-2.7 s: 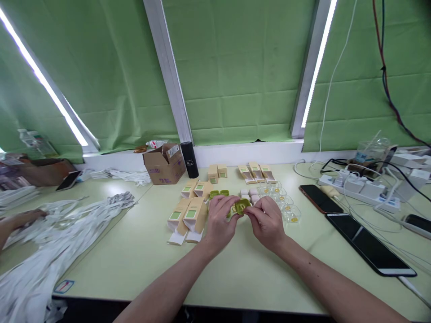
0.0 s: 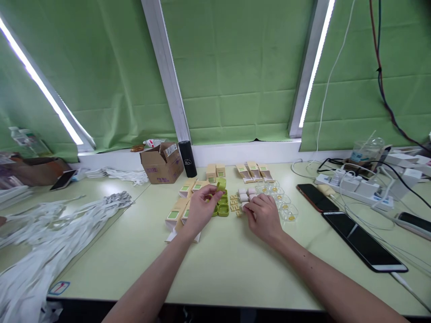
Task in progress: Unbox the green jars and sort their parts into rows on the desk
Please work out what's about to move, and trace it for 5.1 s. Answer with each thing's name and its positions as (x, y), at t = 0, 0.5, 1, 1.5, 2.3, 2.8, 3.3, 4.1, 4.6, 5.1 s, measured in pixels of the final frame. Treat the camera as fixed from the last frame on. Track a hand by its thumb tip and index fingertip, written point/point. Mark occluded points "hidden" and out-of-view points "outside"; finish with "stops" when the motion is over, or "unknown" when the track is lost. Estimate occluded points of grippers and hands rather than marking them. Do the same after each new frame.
green square jar lid: (222, 186) (222, 218) (225, 220) (225, 220) (227, 219) (227, 219) (227, 219) (227, 219) hidden hidden
tan carton with green label: (221, 171) (221, 171) (221, 171) (221, 171) (221, 171) (222, 170) (230, 171) (246, 211) (248, 217) (244, 211)
left hand: (223, 192)/(221, 195) (221, 225)/(219, 235) (224, 226)/(223, 234) (221, 219)/(220, 221) (218, 176)/(215, 166) (221, 176)/(219, 167) (229, 173)/(227, 165) (240, 202)/(234, 199) (240, 214)/(247, 206) (240, 217)/(241, 198)
right hand: (247, 207)/(246, 212) (248, 205)/(246, 210) (248, 206)/(246, 211) (247, 206)/(245, 212) (230, 258)/(240, 258) (230, 258)/(239, 257) (233, 243)/(239, 246) (249, 230)/(246, 199) (251, 232)/(248, 203) (255, 225)/(256, 197)

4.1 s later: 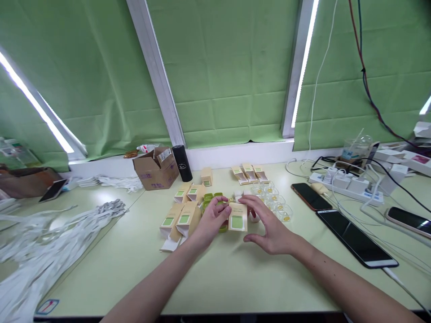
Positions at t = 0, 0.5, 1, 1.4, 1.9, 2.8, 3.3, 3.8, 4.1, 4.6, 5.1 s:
left hand: (234, 207)/(228, 203) (234, 219)/(241, 210) (234, 222)/(235, 202) (241, 226)/(233, 204) (232, 222)/(236, 211) (236, 226)/(242, 217) (235, 228)/(233, 210) (233, 227)/(236, 206) (231, 226)/(234, 202) (228, 223)/(229, 199) (228, 223)/(232, 201)
right hand: (244, 235)/(239, 203) (245, 236)/(242, 207) (250, 229)/(249, 201) (255, 219)/(252, 200) (250, 222)/(247, 205) (249, 224)/(246, 210) (258, 211)/(258, 201) (265, 205)/(258, 199) (258, 217)/(242, 212) (252, 215)/(247, 215) (245, 218)/(244, 214)

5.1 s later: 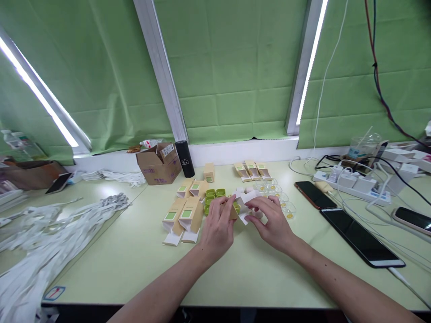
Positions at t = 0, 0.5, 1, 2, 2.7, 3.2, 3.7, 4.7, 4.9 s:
tan carton with green label: (235, 208) (237, 207) (233, 205) (223, 193) (234, 202) (244, 200) (242, 198) (248, 189) (248, 190)
green square jar lid: (236, 207) (242, 205) (249, 204) (244, 230) stops
clear square jar body: hidden hidden (243, 206) (244, 238) stops
left hand: (230, 218)/(235, 196) (235, 218)/(247, 201) (231, 215)/(240, 197) (216, 196)/(212, 186) (223, 201)/(226, 191) (231, 209)/(232, 193) (239, 215)/(235, 192) (249, 201)/(245, 183) (247, 206)/(244, 183)
right hand: (247, 214)/(247, 209) (247, 208)/(247, 212) (256, 201)/(257, 205) (248, 223)/(247, 226) (246, 213)/(242, 204) (250, 206)/(245, 204) (248, 203)/(243, 200) (251, 198)/(249, 193) (252, 196)/(249, 193)

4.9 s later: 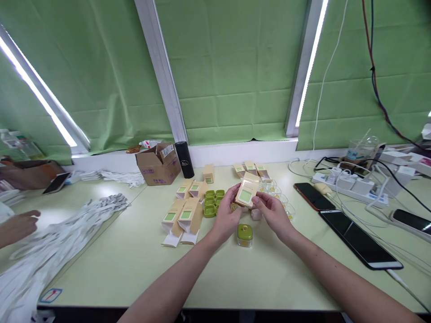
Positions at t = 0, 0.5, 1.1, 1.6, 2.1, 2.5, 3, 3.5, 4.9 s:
tan carton with green label: (248, 191) (238, 184) (237, 184) (240, 186) (242, 189) (244, 190) (245, 191) (238, 188) (219, 168)
left hand: (246, 207)/(243, 185) (238, 200)/(232, 179) (238, 204)/(229, 184) (232, 200)/(233, 187) (242, 204)/(229, 186) (234, 198)/(230, 189) (237, 200)/(233, 192) (235, 195)/(231, 195) (213, 172)/(208, 167)
right hand: (251, 198)/(248, 194) (242, 191)/(241, 190) (243, 190)/(238, 192) (245, 190)/(239, 192) (244, 189)/(237, 194) (247, 188)/(241, 191) (247, 189)/(244, 191) (247, 190)/(242, 189) (256, 208)/(251, 204)

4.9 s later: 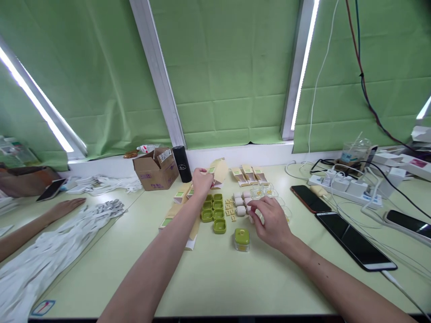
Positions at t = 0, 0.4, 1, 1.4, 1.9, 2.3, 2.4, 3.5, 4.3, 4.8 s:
tan carton with green label: (217, 172) (221, 174) (226, 177) (229, 176) stops
green square jar lid: (242, 236) (242, 236) (242, 236) (242, 236) (242, 236) (244, 235) (244, 230) (242, 203) (241, 205) (244, 210)
clear square jar body: (242, 246) (242, 246) (242, 246) (242, 246) (242, 246) (244, 245) (244, 241) (246, 206) (245, 207) (248, 209)
right hand: (254, 211)/(248, 208) (253, 213)/(248, 209) (252, 213)/(247, 209) (253, 214)/(247, 209) (255, 211)/(249, 208) (255, 211)/(250, 209) (255, 211)/(250, 209) (250, 209)/(244, 205) (247, 215)/(248, 198) (248, 217)/(250, 202)

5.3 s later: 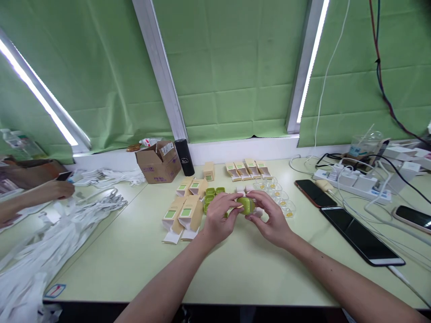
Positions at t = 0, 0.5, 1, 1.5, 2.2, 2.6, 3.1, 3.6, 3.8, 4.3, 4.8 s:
green square jar lid: (245, 205) (236, 198) (219, 189) (218, 188) (219, 189) (219, 190) (222, 193) (233, 197) (237, 195) stops
clear square jar body: (251, 205) (248, 205) (253, 201) (284, 208) (274, 208) (274, 212) (274, 212) (274, 212) (274, 212) (274, 212) hidden
pale pink cylinder insert: hidden (242, 203) (226, 189) (225, 188) (225, 189) (226, 189) (229, 193) (239, 199) (244, 195) (241, 194) (230, 188)
left hand: (240, 207)/(242, 209) (230, 195)/(229, 199) (218, 185)/(215, 191) (217, 184)/(214, 189) (217, 185)/(215, 190) (218, 185)/(215, 190) (222, 189)/(219, 193) (232, 192)/(227, 196) (236, 199)/(231, 189) (238, 199)/(237, 189) (228, 192)/(228, 185)
right hand: (248, 213)/(246, 197) (248, 211)/(247, 197) (253, 207)/(253, 192) (286, 212)/(283, 198) (281, 213)/(273, 203) (278, 209)/(271, 197) (236, 203)/(233, 185) (236, 207)/(237, 193) (239, 204)/(240, 192) (240, 203)/(241, 187) (248, 200)/(243, 187)

